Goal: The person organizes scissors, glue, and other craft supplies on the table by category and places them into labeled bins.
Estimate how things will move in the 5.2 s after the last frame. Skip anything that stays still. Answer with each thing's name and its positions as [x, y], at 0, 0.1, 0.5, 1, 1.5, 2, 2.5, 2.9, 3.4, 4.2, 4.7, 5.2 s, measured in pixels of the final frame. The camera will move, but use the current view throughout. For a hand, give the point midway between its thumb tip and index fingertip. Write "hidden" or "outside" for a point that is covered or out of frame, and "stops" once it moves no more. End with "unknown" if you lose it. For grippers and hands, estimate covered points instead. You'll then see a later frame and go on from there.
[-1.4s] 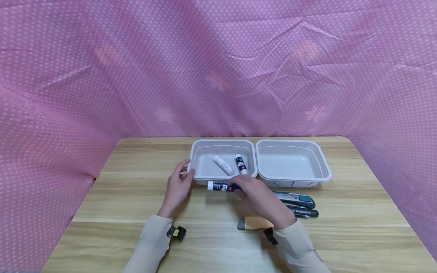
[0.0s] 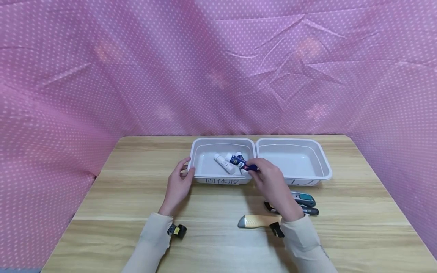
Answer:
dark blue glue stick with white end: [242, 163] [244, 162] [245, 163] [243, 165] [243, 171] [242, 172] [238, 171] stops
right hand: [244, 168] [245, 167] [246, 167] [245, 169] [245, 170] [245, 172] [242, 177] [241, 177] [243, 177] [255, 192] [259, 212] [263, 221]

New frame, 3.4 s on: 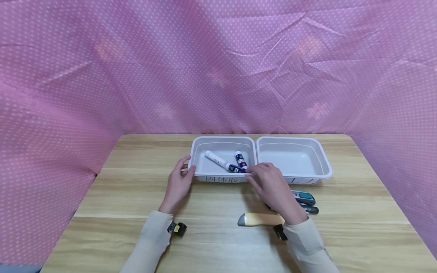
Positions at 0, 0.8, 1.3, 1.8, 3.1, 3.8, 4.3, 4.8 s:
pale yellow utility knife with gray tip: [264, 219] [264, 219] [264, 219] [266, 220] [264, 223] [269, 209] [276, 197] [285, 181]
right hand: [243, 175] [255, 190] [259, 210] [263, 219] [264, 224] [268, 212] [276, 199] [285, 184]

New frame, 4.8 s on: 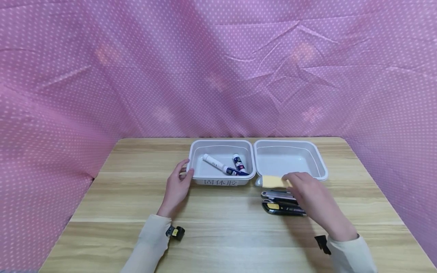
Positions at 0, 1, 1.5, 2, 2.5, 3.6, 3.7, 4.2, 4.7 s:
pale yellow utility knife with gray tip: [282, 182] [291, 160] [291, 156] [287, 159] [286, 164] [285, 173] stops
right hand: [282, 185] [291, 163] [291, 159] [287, 162] [287, 166] [288, 164] [288, 165] [291, 169] [290, 183]

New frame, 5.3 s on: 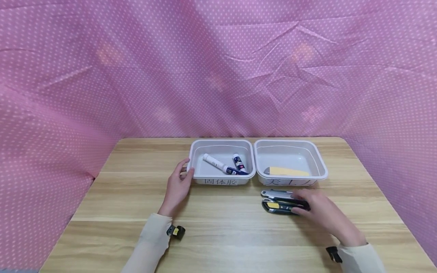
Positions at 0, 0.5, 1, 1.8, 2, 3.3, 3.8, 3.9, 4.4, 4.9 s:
black utility knife with yellow slider: [288, 209] [288, 208] [289, 209] [287, 208] [288, 207] [291, 173] [293, 161] [294, 159] [295, 154] [290, 153]
right hand: [287, 203] [287, 210] [289, 212] [286, 210] [286, 208] [292, 177] [296, 166] [297, 163] [298, 157] [291, 156]

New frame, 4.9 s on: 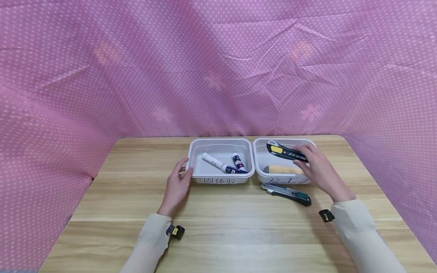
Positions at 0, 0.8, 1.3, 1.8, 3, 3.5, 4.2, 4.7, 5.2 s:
black utility knife with yellow slider: [289, 152] [285, 159] [286, 163] [284, 167] [284, 171] stops
right hand: [290, 155] [286, 160] [286, 162] [288, 161] [289, 167] [285, 173] [287, 180] [289, 186] [287, 193]

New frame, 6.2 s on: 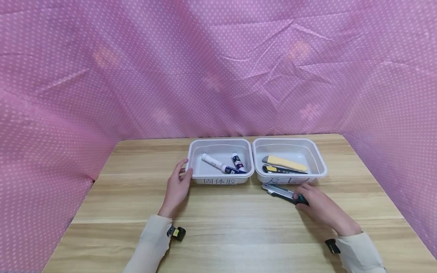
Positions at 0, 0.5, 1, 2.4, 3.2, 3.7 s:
silver and teal utility knife: [287, 195] [287, 196] [285, 200] [286, 184] [289, 171] [287, 164]
right hand: [292, 202] [290, 199] [290, 203] [290, 187] [295, 174] [296, 169]

